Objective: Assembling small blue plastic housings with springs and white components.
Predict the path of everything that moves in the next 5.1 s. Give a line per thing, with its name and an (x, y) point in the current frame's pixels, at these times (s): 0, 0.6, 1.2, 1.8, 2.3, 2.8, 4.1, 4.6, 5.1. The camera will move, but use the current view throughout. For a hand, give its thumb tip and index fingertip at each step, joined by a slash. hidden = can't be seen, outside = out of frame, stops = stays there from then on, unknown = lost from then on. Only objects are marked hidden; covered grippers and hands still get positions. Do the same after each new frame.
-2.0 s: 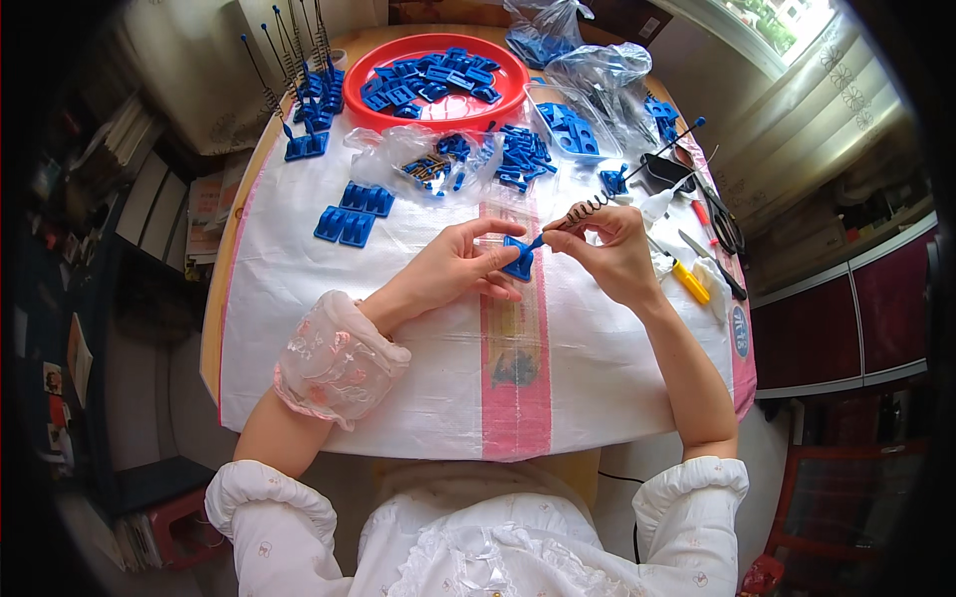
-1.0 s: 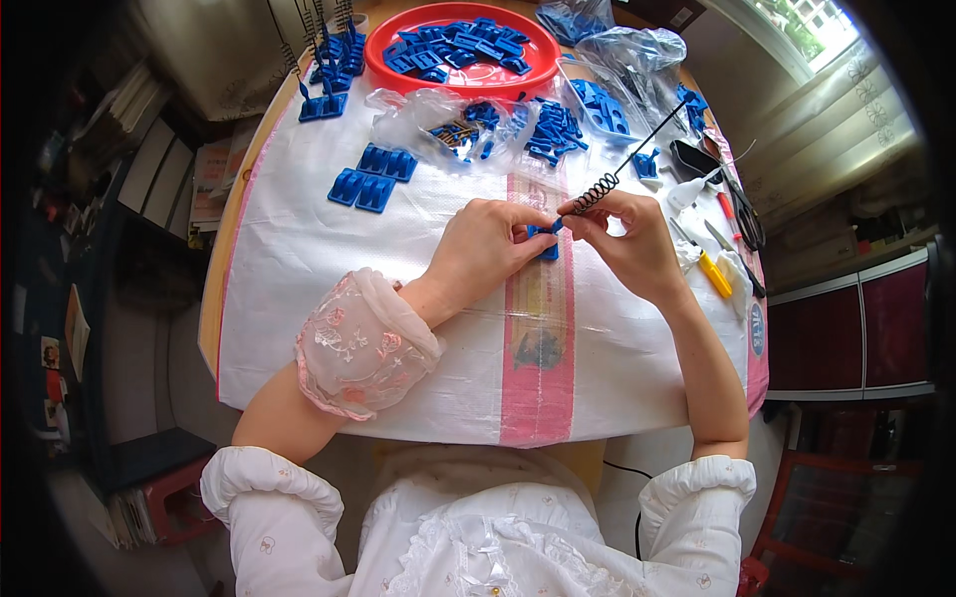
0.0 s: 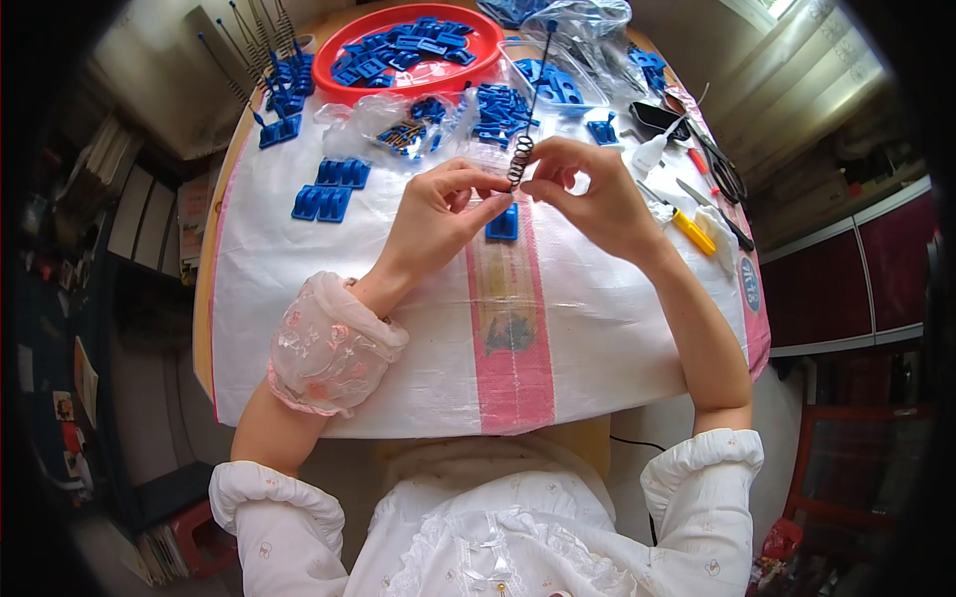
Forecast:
blue plastic base with black spring rod: (517, 170) (489, 160) (500, 161) (471, 151) (457, 146) (481, 157) (483, 155) (482, 155) hidden
small white glue bottle: (650, 152) (647, 152) (678, 140) (663, 215) (655, 194) (645, 190) stops
left hand: (506, 203)/(509, 187) (487, 183)/(488, 173) (495, 182)/(491, 170) (471, 164)/(467, 144) (470, 166)/(462, 141) (481, 177)/(478, 156) stops
right hand: (528, 181)/(524, 166) (648, 152)/(664, 132) (666, 134)/(668, 133) (659, 219)/(662, 214) (654, 187)/(645, 190) (650, 180)/(642, 185) (636, 179)/(631, 183) stops

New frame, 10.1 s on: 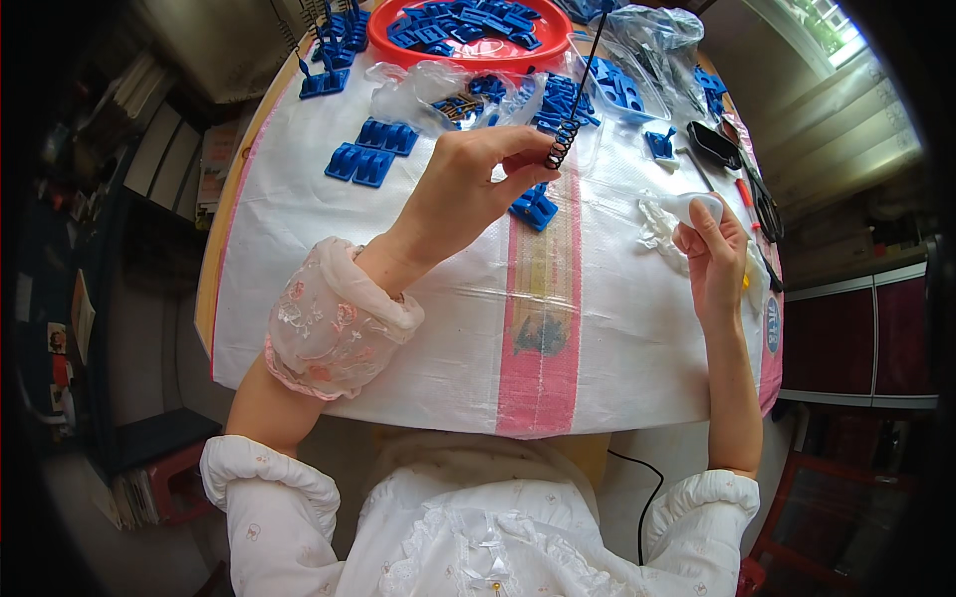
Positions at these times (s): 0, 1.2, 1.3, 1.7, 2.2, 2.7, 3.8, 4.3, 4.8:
small white glue bottle: (698, 209) (704, 212) (705, 212) (695, 214) (691, 212) (693, 211) (690, 211) (690, 211) (742, 199)
right hand: (699, 201)/(691, 201) (709, 203)/(699, 207) (711, 203)/(702, 207) (701, 204)/(694, 212) (694, 202)/(687, 202) (696, 203)/(690, 203) (693, 203)/(687, 203) (693, 201)/(689, 202) (761, 201)/(743, 191)

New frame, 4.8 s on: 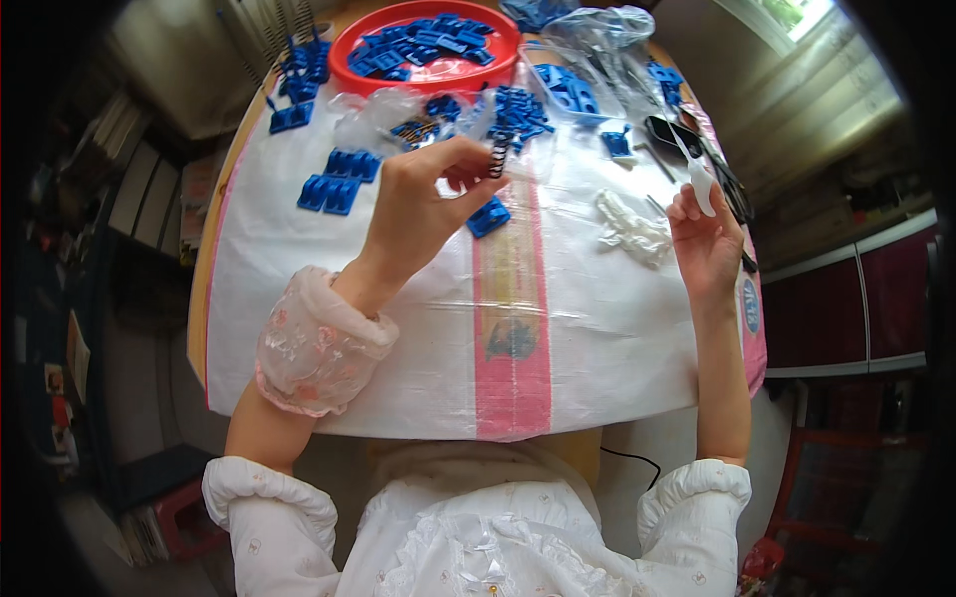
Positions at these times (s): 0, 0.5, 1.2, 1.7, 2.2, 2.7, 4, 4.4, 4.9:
blue plastic base with black spring rod: (497, 161) (494, 162) (492, 161) (495, 159) (498, 159) (507, 162) (537, 166) (537, 165) (546, 162)
small white glue bottle: (701, 185) (718, 182) (668, 151) (656, 162) stops
left hand: (504, 180)/(495, 167) (501, 183)/(491, 172) (499, 183)/(489, 172) (495, 183)/(492, 159) (493, 180)/(495, 150) (501, 185)/(499, 135) (481, 200)/(451, 124) (479, 211)/(454, 128) (482, 208)/(479, 130)
right hand: (720, 185)/(701, 177) (719, 176)/(722, 169) (655, 150)/(663, 140) (646, 170)/(654, 153) (597, 193)/(599, 181) (503, 193)/(517, 184) (521, 189)/(525, 183) (525, 185)/(527, 182) (532, 182)/(535, 179)

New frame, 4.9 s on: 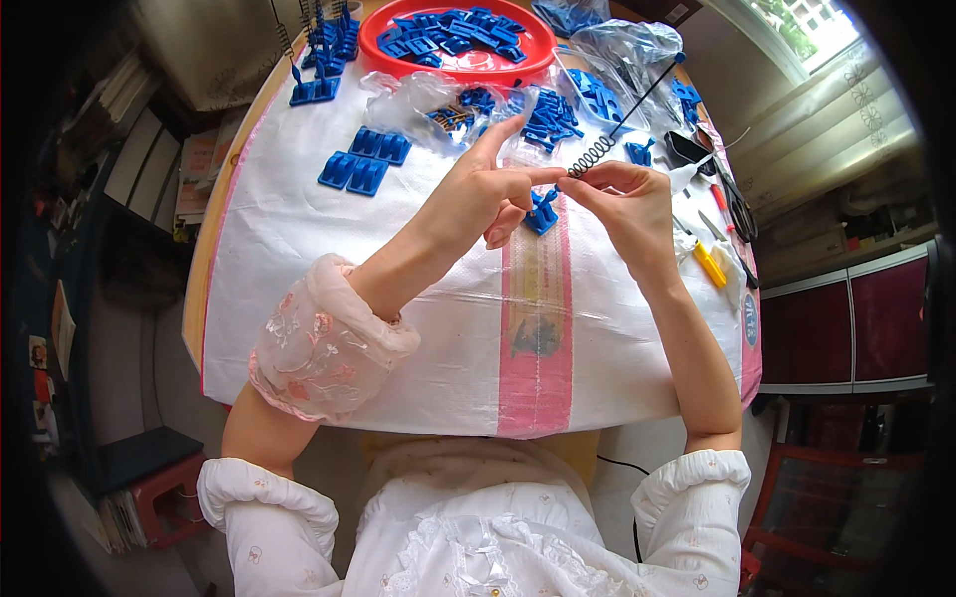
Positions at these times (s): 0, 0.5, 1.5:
left hand: (524, 201)/(516, 123) (534, 199)/(544, 143) (551, 223)/(545, 198)

